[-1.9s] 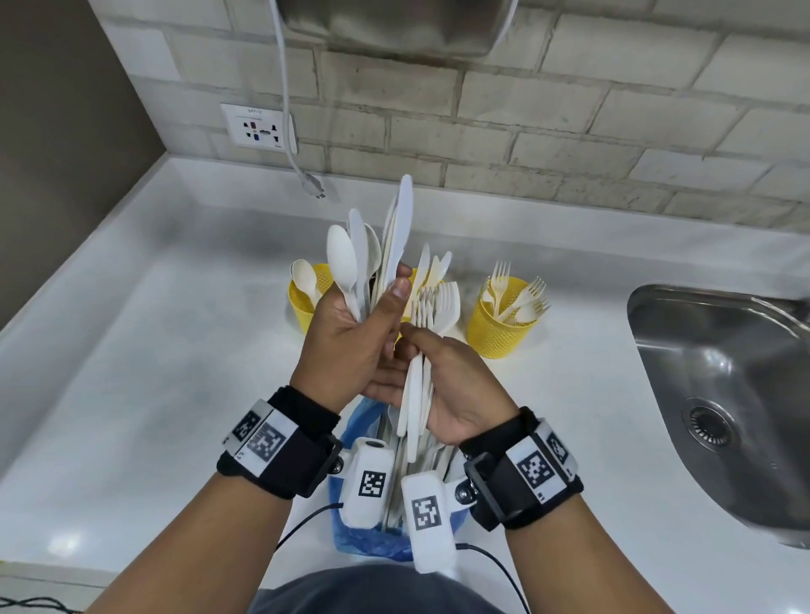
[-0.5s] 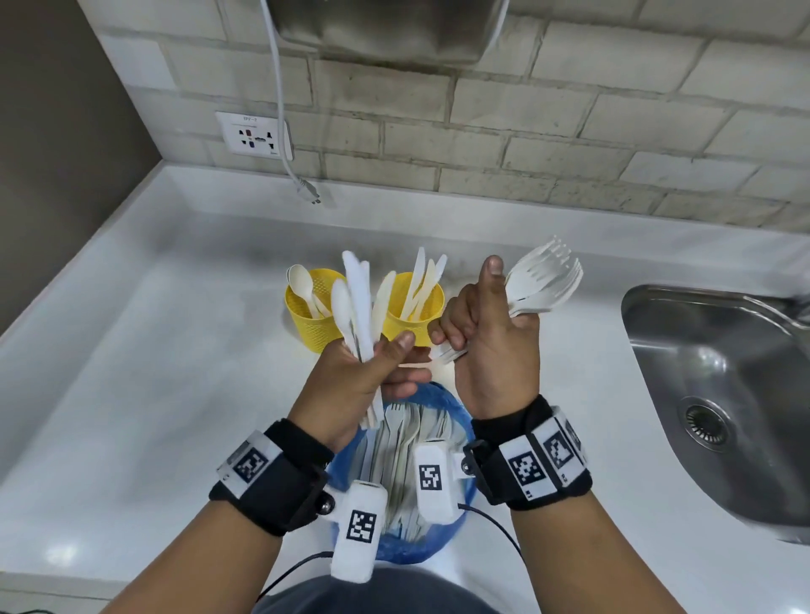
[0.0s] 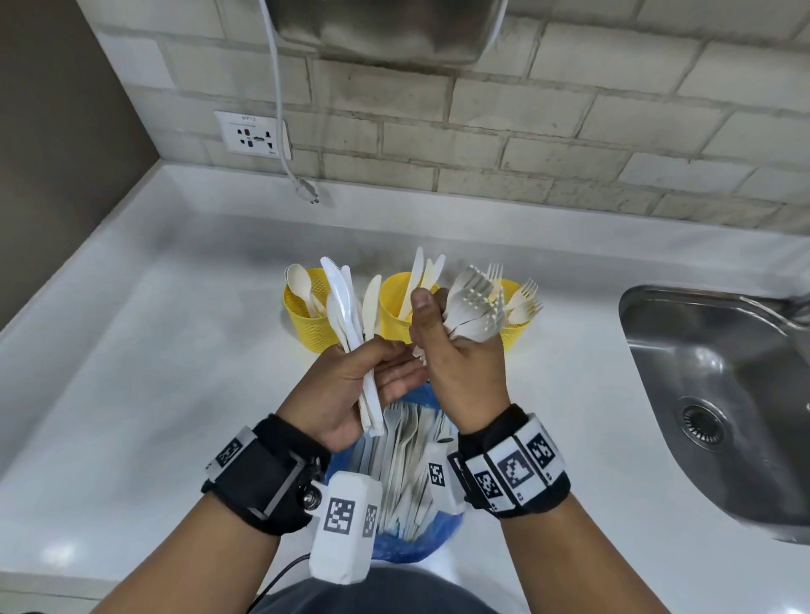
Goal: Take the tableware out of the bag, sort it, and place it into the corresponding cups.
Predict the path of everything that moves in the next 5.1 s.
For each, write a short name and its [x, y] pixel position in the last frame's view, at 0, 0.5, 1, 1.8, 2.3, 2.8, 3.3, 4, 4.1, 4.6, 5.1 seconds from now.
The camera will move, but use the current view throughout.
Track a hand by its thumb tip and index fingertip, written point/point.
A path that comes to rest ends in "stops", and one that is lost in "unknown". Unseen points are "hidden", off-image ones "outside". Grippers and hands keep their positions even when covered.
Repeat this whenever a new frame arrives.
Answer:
bunch of white plastic forks: [466, 317] [495, 292] [550, 272] [490, 289] stops
bunch of white plastic spoons: [351, 344] [355, 339] [378, 333] [381, 334] [385, 332] [372, 328] stops
bunch of white plastic knives: [358, 333] [366, 326] [401, 327] [404, 330] [411, 323] [418, 336] [486, 299] [468, 302] [472, 302] [478, 307] [452, 325]
left hand: [402, 344]/[415, 347] [410, 348]/[410, 355] [425, 356]/[387, 386] [427, 351]/[418, 363] [426, 348]/[427, 349] [410, 333]/[414, 371] [408, 333]/[412, 350] [409, 328]/[418, 353] [405, 323]/[419, 352] [402, 326]/[415, 352] [411, 328]/[423, 342]
right hand: [421, 292]/[426, 337] [456, 269]/[445, 315] [518, 249]/[506, 289] [504, 272]/[524, 262] [416, 303]/[434, 306] [436, 296]/[445, 305] [512, 266]/[494, 274] [435, 288]/[448, 309] [440, 287]/[452, 307] [457, 282]/[459, 299] [431, 286]/[413, 311]

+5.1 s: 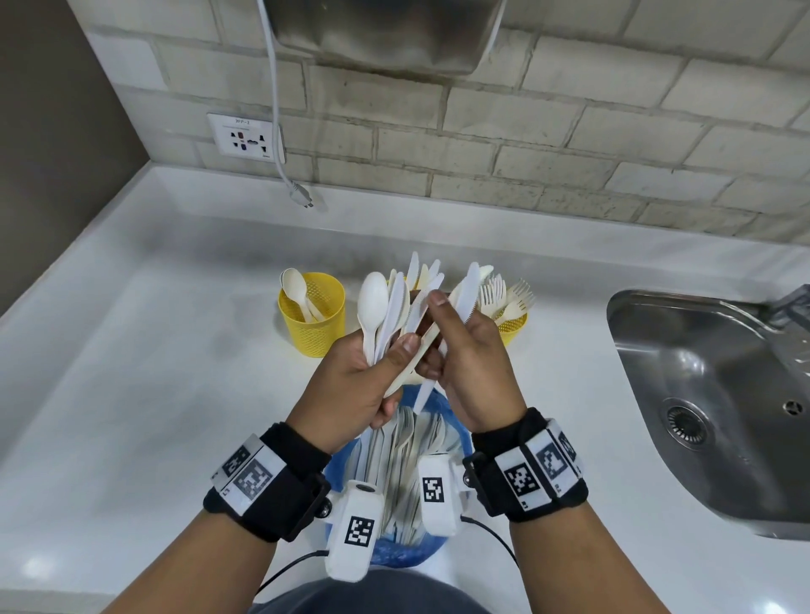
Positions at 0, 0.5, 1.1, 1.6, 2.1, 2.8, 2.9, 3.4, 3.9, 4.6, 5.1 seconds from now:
bunch of white plastic spoons: [371, 329] [369, 330] [381, 333] [387, 337] [395, 341] [394, 352] [391, 350] [400, 340] [396, 340] [408, 348] [410, 336]
bunch of white plastic knives: [451, 329] [443, 324] [447, 320] [478, 308] [530, 303] [508, 299] [522, 295] [474, 311] [478, 308] [520, 299] [493, 307]
left hand: [412, 333]/[423, 346] [413, 335]/[432, 349] [425, 340]/[433, 345] [423, 348]/[424, 368] [425, 352]/[433, 372] [422, 336]/[450, 346] [420, 333]/[449, 343] [420, 344]/[412, 371] [415, 354]/[396, 383] [424, 353]/[447, 361] [418, 334]/[429, 356]
right hand: [430, 291]/[412, 315] [478, 278]/[423, 283] [458, 281]/[421, 297] [487, 281]/[459, 300] [551, 266]/[529, 282] [450, 280]/[479, 328] [466, 275]/[493, 320] [427, 309]/[432, 302] [436, 309]/[433, 291] [470, 284]/[473, 290] [449, 292]/[445, 317]

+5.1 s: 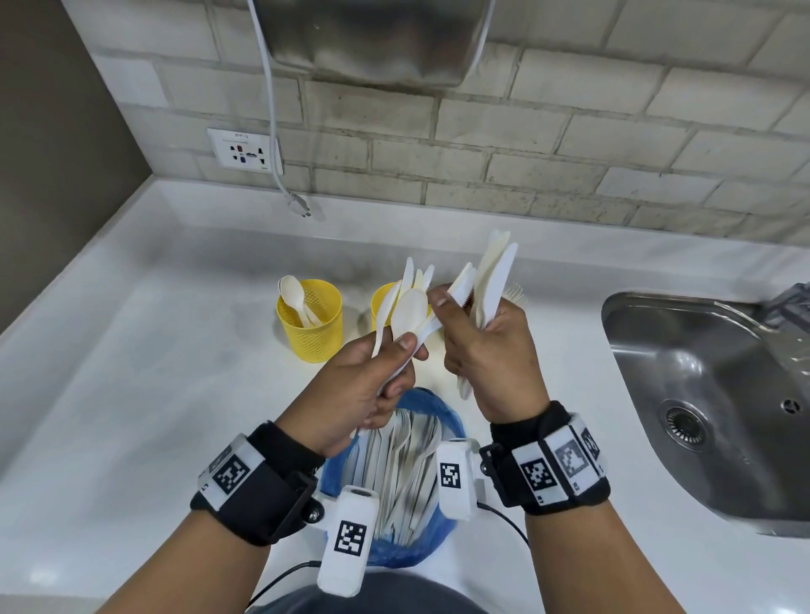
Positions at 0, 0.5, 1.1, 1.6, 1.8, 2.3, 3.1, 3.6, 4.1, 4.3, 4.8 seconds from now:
bunch of white plastic spoons: [402, 337] [381, 331] [370, 331] [388, 344] [393, 338] [400, 341] [413, 339] [348, 288] [306, 268] [309, 276] [313, 290]
bunch of white plastic knives: [482, 308] [461, 313] [551, 283] [502, 295] [513, 282] [461, 298] [467, 294] [476, 298] [474, 292] [469, 270] [423, 271]
left hand: [409, 335]/[421, 357] [406, 335]/[412, 327] [395, 323]/[409, 351] [411, 312]/[406, 342] [400, 313]/[412, 343] [407, 317]/[410, 352] [424, 347]/[425, 333] [361, 297]/[353, 298] [314, 271]/[301, 219] [318, 285]/[308, 240] [320, 291]/[314, 261]
right hand: [440, 294]/[436, 319] [429, 303]/[409, 314] [524, 250]/[498, 270] [459, 266]/[465, 336] [466, 257]/[475, 298] [413, 299]/[421, 302] [431, 294]/[433, 305] [433, 291]/[432, 306] [466, 271]/[451, 290] [456, 251]/[438, 276] [416, 253]/[420, 284]

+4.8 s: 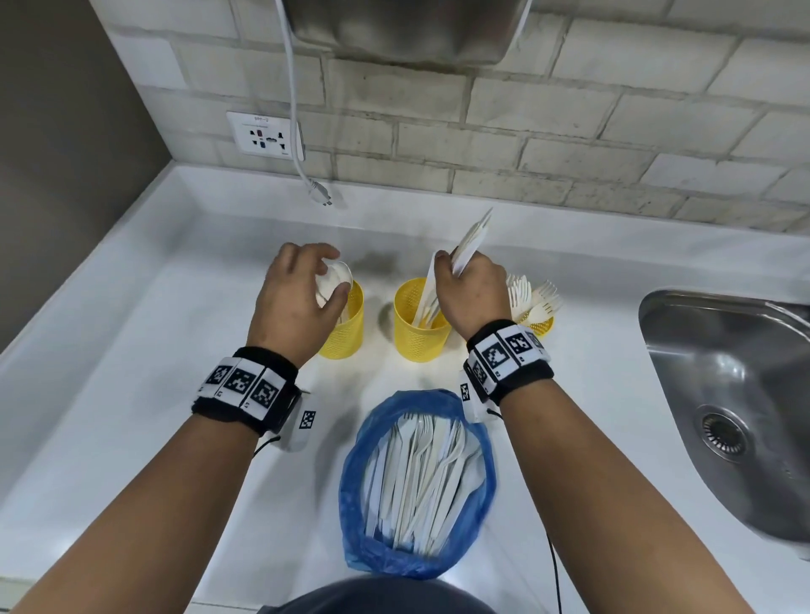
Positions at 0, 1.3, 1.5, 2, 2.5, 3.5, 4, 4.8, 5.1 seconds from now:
bunch of white plastic knives: [451, 268] [440, 288] stops
left hand: [342, 288]/[336, 256] [355, 322]/[365, 310] [357, 321]/[367, 309] [362, 324]/[360, 292] [397, 444]/[401, 433] [420, 470]/[392, 452] [425, 480]/[394, 443] [414, 462]/[401, 457] [417, 474]/[399, 432]
right hand: [444, 249]/[447, 282] [435, 327]/[435, 325] [437, 328]/[436, 326] [444, 330]/[443, 321] [453, 382]/[453, 388] [425, 468]/[446, 494] [425, 462]/[444, 486] [432, 462]/[449, 485] [417, 463]/[448, 491]

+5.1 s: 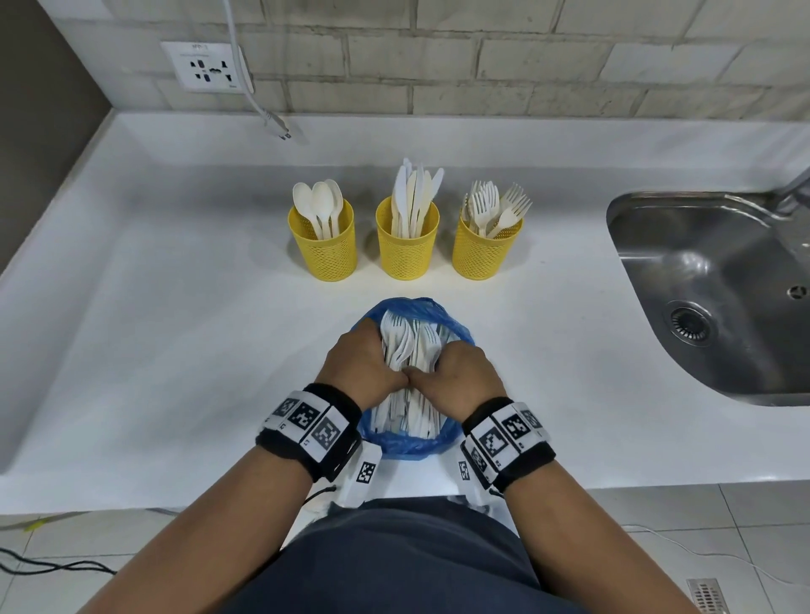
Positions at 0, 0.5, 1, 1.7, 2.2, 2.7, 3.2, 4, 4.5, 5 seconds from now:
bundle of mixed white cutlery: [409, 372] [406, 368] [406, 367] [408, 368] [408, 365] [406, 365] [397, 363] [394, 360] [388, 359] [396, 357]
left hand: [407, 376]/[387, 343] [399, 360]/[376, 336] [400, 363]/[379, 336] [407, 366]/[388, 340] [411, 377]/[396, 348] [419, 393]/[399, 342] [405, 369]/[381, 343] [399, 368]/[377, 340] [408, 362]/[380, 318] [411, 375]/[396, 296]
right hand: [407, 367]/[438, 384] [410, 364]/[429, 378] [416, 375]/[425, 369] [419, 367]/[422, 380] [410, 373]/[411, 372] [418, 374]/[413, 373] [435, 385]/[459, 405] [420, 374]/[439, 391] [404, 361]/[412, 375] [423, 331]/[426, 372]

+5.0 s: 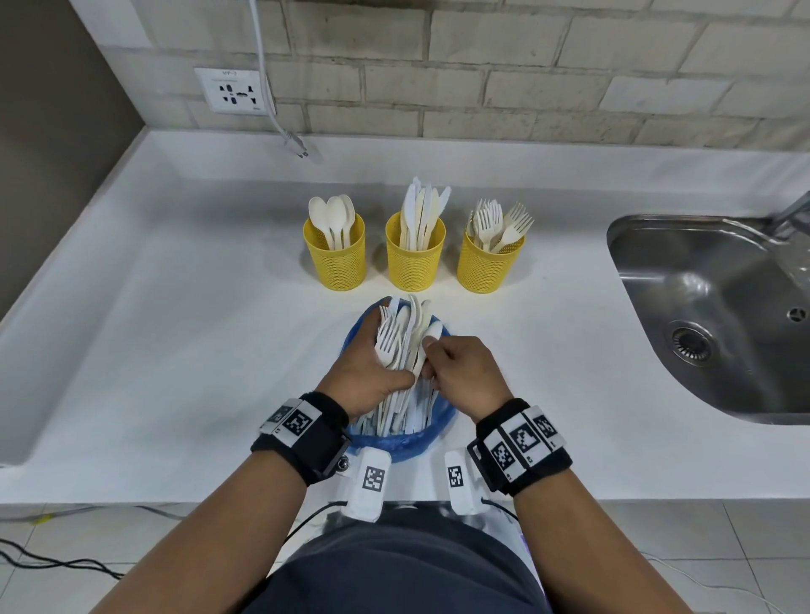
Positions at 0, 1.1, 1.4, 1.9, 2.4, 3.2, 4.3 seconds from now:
bundle of mixed white cutlery: [401, 361] [404, 353] [399, 350] [396, 340] [416, 319] [407, 283] [411, 265]
left hand: [415, 380]/[402, 304] [427, 374]/[422, 320] [426, 366]/[421, 331] [417, 332]/[402, 291] [440, 325]/[432, 266] [438, 278]/[445, 257] [442, 281]/[438, 260]
right hand: [427, 338]/[429, 378] [403, 302]/[403, 290] [405, 302]/[394, 302] [436, 296]/[438, 258] [385, 364]/[378, 342] [391, 322]/[396, 291] [407, 255]/[381, 253]

